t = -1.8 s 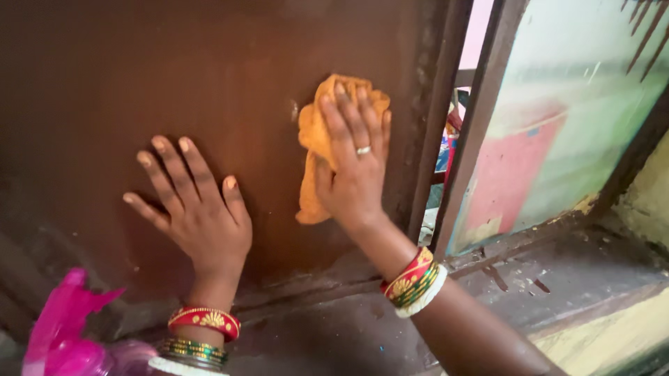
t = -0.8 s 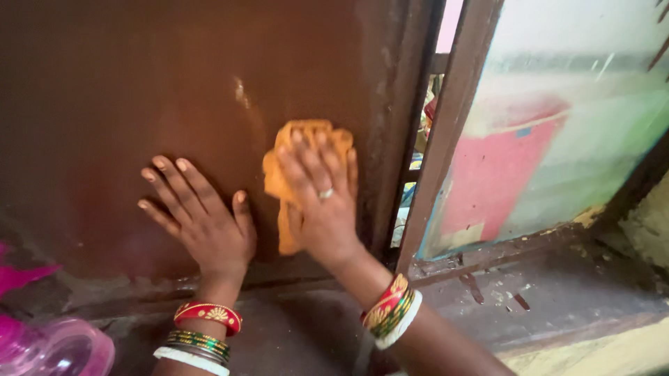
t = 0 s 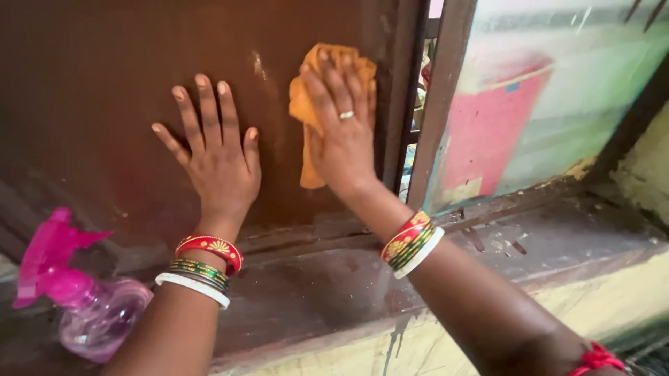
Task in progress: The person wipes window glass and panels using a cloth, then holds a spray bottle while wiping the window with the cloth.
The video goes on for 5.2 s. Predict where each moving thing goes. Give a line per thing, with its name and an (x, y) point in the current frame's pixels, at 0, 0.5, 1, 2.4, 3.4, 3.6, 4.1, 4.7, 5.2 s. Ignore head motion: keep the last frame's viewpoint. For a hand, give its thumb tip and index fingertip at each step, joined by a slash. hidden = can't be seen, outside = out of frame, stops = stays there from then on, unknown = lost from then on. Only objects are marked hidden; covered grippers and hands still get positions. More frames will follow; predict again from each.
orange cloth: (328, 104) (271, 195) (377, 85) (566, 119) (548, 109) (512, 104) (605, 103) (528, 117) (614, 89)
left hand: (254, 127)/(220, 85) (236, 180)/(218, 143) (323, 114)/(297, 63) (478, 132)/(444, 96) (467, 139)/(436, 100) (471, 140)/(439, 98) (478, 127)/(447, 94) (465, 130)/(443, 97) (467, 130)/(446, 96)
right hand: (310, 121)/(306, 67) (269, 214)/(245, 178) (361, 104)/(360, 43) (554, 121)/(596, 79) (529, 107)/(572, 62) (479, 135)/(510, 88) (581, 99)/(631, 60) (500, 141)/(528, 90) (593, 81)/(655, 43)

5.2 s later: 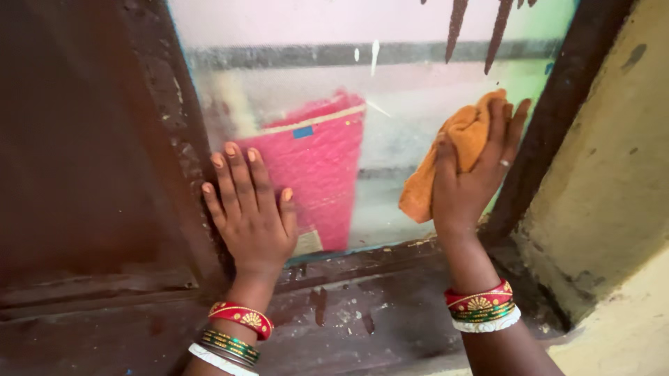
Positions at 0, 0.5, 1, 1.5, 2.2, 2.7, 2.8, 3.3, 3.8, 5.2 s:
orange cloth: (458, 151) (323, 190) (476, 158) (326, 167) (470, 153) (354, 172) (396, 163) (451, 159) (404, 158) (464, 157)
left hand: (287, 189)/(251, 151) (287, 193)/(253, 154) (293, 182)/(248, 141) (277, 184)/(240, 145) (287, 185)/(242, 147) (275, 187)/(238, 148) (277, 188)/(240, 148) (278, 186)/(240, 146) (274, 187)/(238, 147) (272, 194)/(237, 155)
right hand: (441, 139)/(491, 101) (318, 204)/(313, 155) (460, 149)/(508, 102) (311, 190)/(313, 139) (449, 147)/(504, 100) (351, 188)/(340, 130) (388, 180)/(389, 120) (417, 155)/(473, 108) (376, 159)/(401, 108) (441, 140)/(489, 103)

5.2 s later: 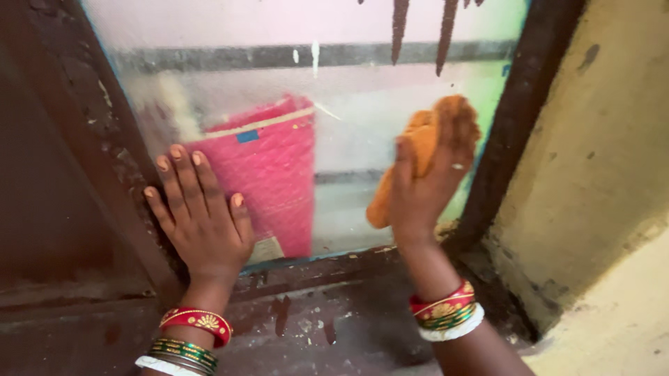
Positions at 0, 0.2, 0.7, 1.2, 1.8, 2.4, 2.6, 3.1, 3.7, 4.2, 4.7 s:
orange cloth: (423, 155) (315, 163) (415, 165) (275, 166) (263, 175) (277, 166) (277, 146) (268, 138) (264, 149) (258, 148) (254, 162)
left hand: (235, 193)/(196, 153) (235, 193)/(197, 153) (231, 191)/(192, 150) (233, 202)/(197, 158) (256, 212)/(202, 178) (324, 174)/(255, 119) (324, 160)/(277, 94) (304, 155)/(258, 77) (290, 173)/(275, 102) (285, 169)/(268, 118) (283, 169)/(266, 119)
right hand: (402, 138)/(446, 101) (281, 180)/(303, 133) (391, 154)/(421, 109) (244, 197)/(260, 136) (276, 194)/(273, 141) (343, 142)/(334, 98) (351, 137)/(337, 99) (349, 147)/(335, 107) (341, 104)/(339, 52) (342, 114)/(340, 65) (345, 121)/(348, 76)

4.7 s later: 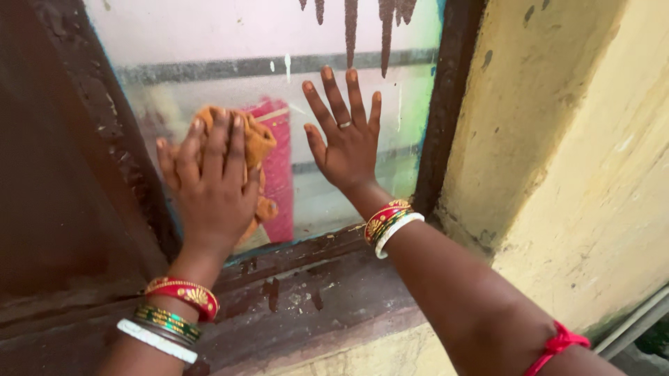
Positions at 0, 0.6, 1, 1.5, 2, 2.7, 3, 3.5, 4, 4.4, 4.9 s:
orange cloth: (230, 162) (239, 187) (254, 100) (245, 173) (257, 141) (265, 116) (246, 184) (271, 104) (242, 170) (280, 132) (289, 189)
left hand: (256, 167)/(238, 123) (262, 195)/(244, 152) (281, 118)/(264, 69) (273, 180)/(260, 143) (286, 153)/(268, 116) (293, 127)/(279, 91) (281, 189)/(259, 158) (292, 118)/(283, 76) (271, 171)/(251, 142) (303, 141)/(288, 112) (304, 190)/(273, 124)
right hand: (306, 122)/(305, 84) (304, 147)/(310, 108) (309, 144)/(315, 104) (308, 146)/(313, 108) (308, 146)/(314, 108) (309, 147)/(314, 109) (309, 149)/(314, 111) (310, 150)/(314, 110) (307, 150)/(312, 115) (319, 149)/(316, 116) (289, 183)/(295, 136)

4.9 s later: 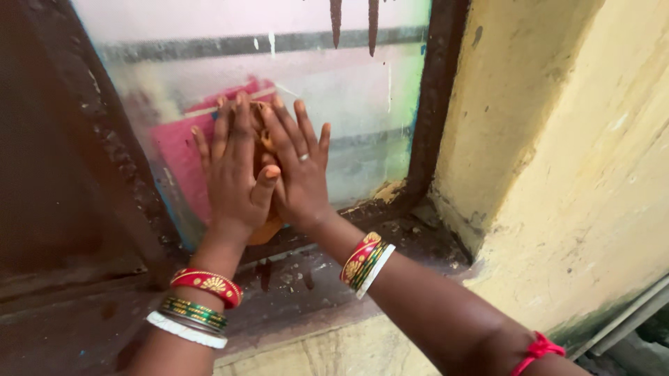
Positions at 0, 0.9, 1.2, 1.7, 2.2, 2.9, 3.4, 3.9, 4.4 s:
orange cloth: (263, 167) (337, 100) (246, 118) (369, 99) (273, 125) (364, 116) (263, 139) (358, 112) (244, 123)
left hand: (274, 167)/(246, 99) (207, 126)/(180, 75) (190, 123)/(158, 68) (200, 128)/(155, 76) (193, 125)/(151, 72) (194, 126)/(151, 78) (193, 130)/(157, 81) (197, 132)/(160, 83) (193, 136)/(161, 87)
right hand: (265, 162)/(270, 112) (330, 83)/(366, 39) (220, 127)/(228, 71) (354, 87)/(376, 40) (252, 142)/(247, 90) (347, 107)/(374, 67) (252, 154)/(240, 103) (335, 99)/(373, 55) (231, 145)/(217, 83)

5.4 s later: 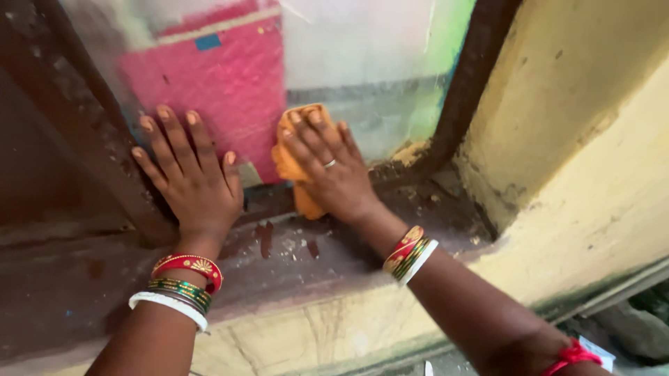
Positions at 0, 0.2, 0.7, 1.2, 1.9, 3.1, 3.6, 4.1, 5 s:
orange cloth: (305, 157) (359, 144) (329, 158) (341, 151) (336, 162) outside outside outside outside
left hand: (231, 154)/(188, 114) (238, 161)/(196, 122) (240, 164)/(198, 127) (236, 169)/(200, 130) (238, 169)/(206, 132) unknown
right hand: (301, 170)/(290, 130) (349, 160)/(348, 112) (318, 171)/(313, 129) (330, 168)/(335, 123) (322, 174)/(325, 131) outside outside outside outside

